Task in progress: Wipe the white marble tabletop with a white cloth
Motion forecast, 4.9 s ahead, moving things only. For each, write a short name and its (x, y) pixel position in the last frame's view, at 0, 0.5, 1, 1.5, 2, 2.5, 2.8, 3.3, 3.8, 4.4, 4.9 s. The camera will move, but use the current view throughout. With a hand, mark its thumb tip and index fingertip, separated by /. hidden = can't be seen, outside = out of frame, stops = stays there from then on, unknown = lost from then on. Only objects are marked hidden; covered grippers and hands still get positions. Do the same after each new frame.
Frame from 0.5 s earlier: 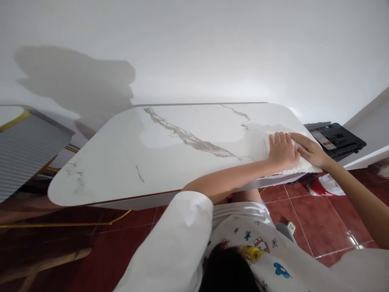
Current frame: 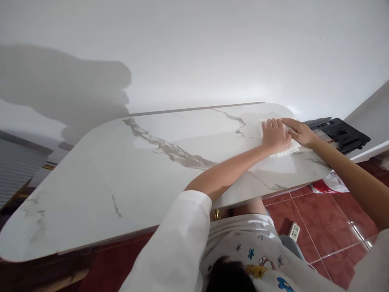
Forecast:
white cloth: (280, 139) (264, 120) (260, 114) (274, 131) (287, 155) (307, 157) (300, 143) (287, 121) (275, 111) (266, 123) (239, 141)
left hand: (286, 131)/(280, 123) (269, 112)/(265, 107) (266, 108)/(262, 103) (279, 125)/(273, 116) (293, 150)/(285, 136) (315, 151)/(301, 135) (309, 137)/(298, 125) (290, 116)/(284, 108) (280, 105)/(275, 99) (270, 117)/(266, 109) (232, 138)/(234, 125)
right hand: (285, 131)/(277, 122) (269, 112)/(263, 106) (266, 107)/(260, 102) (279, 124)/(272, 116) (294, 148)/(284, 135) (313, 149)/(302, 136) (306, 136)/(298, 126) (289, 115)/(284, 109) (281, 105)/(275, 100) (272, 114)/(267, 108) unknown

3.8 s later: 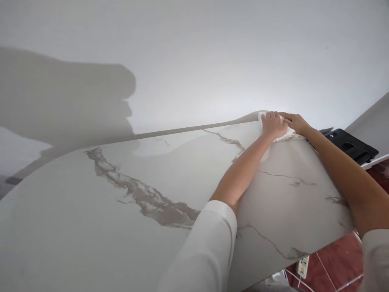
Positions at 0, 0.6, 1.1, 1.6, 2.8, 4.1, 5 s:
white cloth: (277, 127) (268, 142) (238, 170) (178, 215) (73, 184) outside outside
left hand: (283, 121)/(276, 114) (274, 136)/(268, 126) (230, 168)/(232, 150) (170, 217)/(179, 183) (49, 176)/(74, 159) outside (20, 280)/(35, 239)
right hand: (283, 120)/(276, 113) (275, 132)/(268, 124) unknown

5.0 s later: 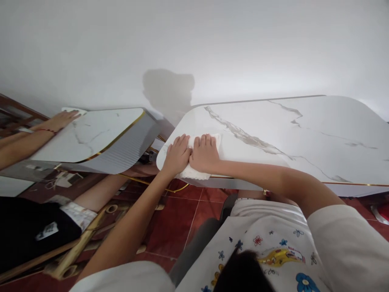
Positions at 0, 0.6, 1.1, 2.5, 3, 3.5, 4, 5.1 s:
white cloth: (196, 157) (213, 124) (217, 111) (216, 160) (229, 127) (232, 110) (232, 112) (236, 161)
left hand: (190, 148)/(191, 137) (206, 116)/(210, 110) (210, 104)/(214, 99) (208, 152)/(210, 139) (223, 120)/(226, 118) (227, 103)/(229, 99) (228, 105)/(230, 100) (230, 155)/(234, 140)
right hand: (192, 151)/(199, 137) (208, 118)/(212, 111) (213, 104)/(217, 101) (211, 157)/(212, 141) (226, 123)/(226, 115) (230, 105)/(231, 100) (231, 107)/(232, 101) (233, 160)/(232, 142)

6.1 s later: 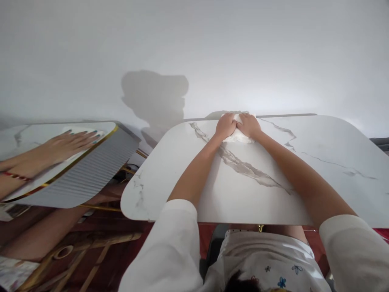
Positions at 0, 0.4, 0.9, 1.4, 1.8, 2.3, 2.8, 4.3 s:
white cloth: (238, 128) (237, 126) (240, 149) (245, 198) (273, 199) (263, 157) (258, 130) (294, 193)
left hand: (233, 121)/(237, 118) (234, 119)/(236, 116) (235, 140)/(238, 136) (233, 186)/(232, 167) (267, 188)/(262, 167) (258, 150)/(259, 143) (254, 123)/(257, 121) (291, 184)/(288, 163)
right hand: (238, 122)/(238, 118) (238, 121)/(240, 114) (240, 143)/(240, 133) (241, 189)/(238, 169) (273, 189)/(266, 170) (262, 152)/(259, 143) (257, 123)/(257, 118) (295, 184)/(288, 163)

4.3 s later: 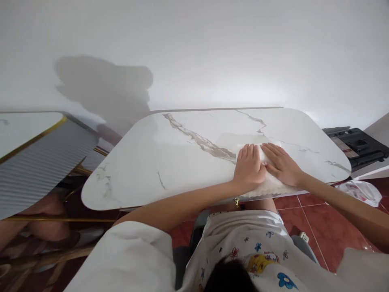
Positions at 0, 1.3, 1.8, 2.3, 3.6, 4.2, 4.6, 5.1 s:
white cloth: (263, 170) (254, 126) (253, 126) (252, 127) (246, 116) (256, 139) (268, 169) (280, 151)
left hand: (260, 163)/(258, 147) (250, 121)/(251, 119) (249, 121)/(250, 118) (249, 121)/(250, 118) (248, 110)/(248, 108) (254, 133)/(253, 128) (267, 161)/(263, 145) (280, 141)/(277, 135)
right hand: (263, 163)/(258, 147) (355, 133)/(347, 131) unknown

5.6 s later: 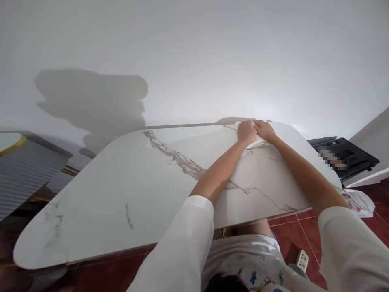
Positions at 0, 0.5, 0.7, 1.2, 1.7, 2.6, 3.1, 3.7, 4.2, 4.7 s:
white cloth: (252, 135) (261, 130) (262, 133) (270, 156) (300, 192) (283, 141) (270, 131) (286, 135) (301, 154) (300, 184)
left hand: (252, 126)/(252, 126) (262, 122)/(260, 121) (263, 125)/(262, 123) (275, 149)/(270, 139) (307, 185)/(298, 167) (282, 131)/(280, 129) (272, 122)/(270, 120) (286, 128)/(282, 124) (305, 146)/(300, 139) (305, 175)/(300, 167)
right hand: (255, 126)/(250, 126) (263, 122)/(259, 118) (264, 124)/(259, 121) (274, 145)/(266, 140) (304, 178)/(292, 165) (282, 129)/(277, 126) (272, 121)/(268, 119) (285, 125)/(280, 122) (303, 142)/(296, 137) (303, 168)/(293, 160)

